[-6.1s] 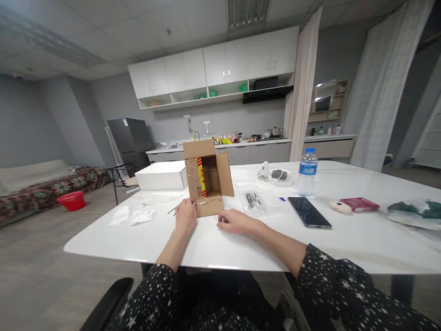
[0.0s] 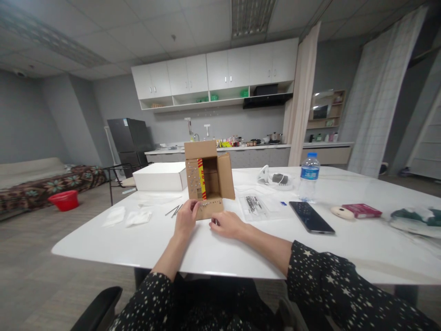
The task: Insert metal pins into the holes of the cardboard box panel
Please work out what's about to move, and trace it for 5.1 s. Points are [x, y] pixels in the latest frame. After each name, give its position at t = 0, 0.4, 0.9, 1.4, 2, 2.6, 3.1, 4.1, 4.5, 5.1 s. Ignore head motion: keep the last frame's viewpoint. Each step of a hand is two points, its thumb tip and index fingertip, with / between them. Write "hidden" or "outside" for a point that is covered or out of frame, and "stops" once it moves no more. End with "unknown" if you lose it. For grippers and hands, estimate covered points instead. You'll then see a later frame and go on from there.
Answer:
thin metal pin: [204, 205] [209, 209] [213, 217] [212, 218] [216, 218] [214, 222] hidden hidden hidden hidden
thin metal pin: [228, 221] [228, 221] [228, 221] [228, 221] [228, 221] [215, 223] [214, 223] [212, 222] [212, 222] hidden
left hand: [199, 203]/[198, 205] [203, 207]/[204, 208] [206, 218]/[210, 217] [208, 221]/[213, 220] [210, 221]/[212, 221] [211, 220]/[215, 219] [209, 219]/[213, 218] [200, 206]/[200, 206] [202, 201]/[201, 203] [209, 214]/[212, 214]
right hand: [213, 224]/[214, 227] [213, 222]/[213, 219] [223, 210]/[220, 210] [220, 225]/[214, 227] [226, 205]/[222, 205] [221, 223]/[217, 224] [218, 225]/[213, 226] stops

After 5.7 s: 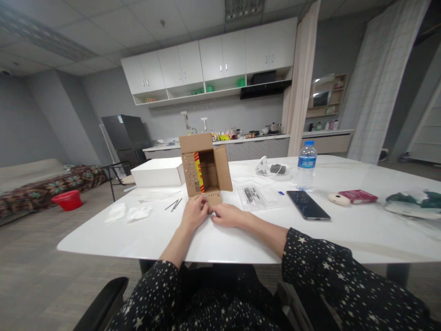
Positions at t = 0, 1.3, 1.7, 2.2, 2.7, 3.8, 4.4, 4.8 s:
left hand: [205, 204]/[208, 204] [203, 204]/[204, 198] [199, 202]/[203, 197] [199, 198]/[203, 195] [206, 205]/[210, 203] stops

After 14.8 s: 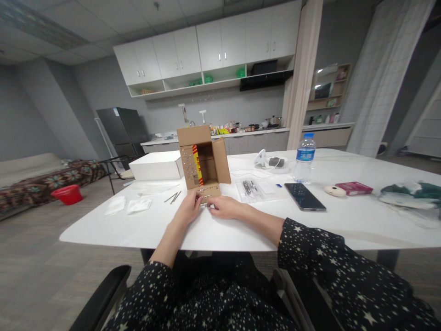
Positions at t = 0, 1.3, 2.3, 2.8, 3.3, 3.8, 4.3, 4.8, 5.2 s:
thin metal pin: [205, 197] [205, 199] [205, 206] [203, 200] [200, 183] [205, 196] [205, 197] [201, 190] [199, 191]
left hand: [201, 198]/[202, 199] [204, 199]/[203, 197] [206, 209]/[205, 210] [197, 203]/[199, 204] [199, 181]/[199, 181] [204, 191]/[206, 192] [206, 196]/[207, 195] [202, 192]/[203, 191] [200, 193]/[201, 194]

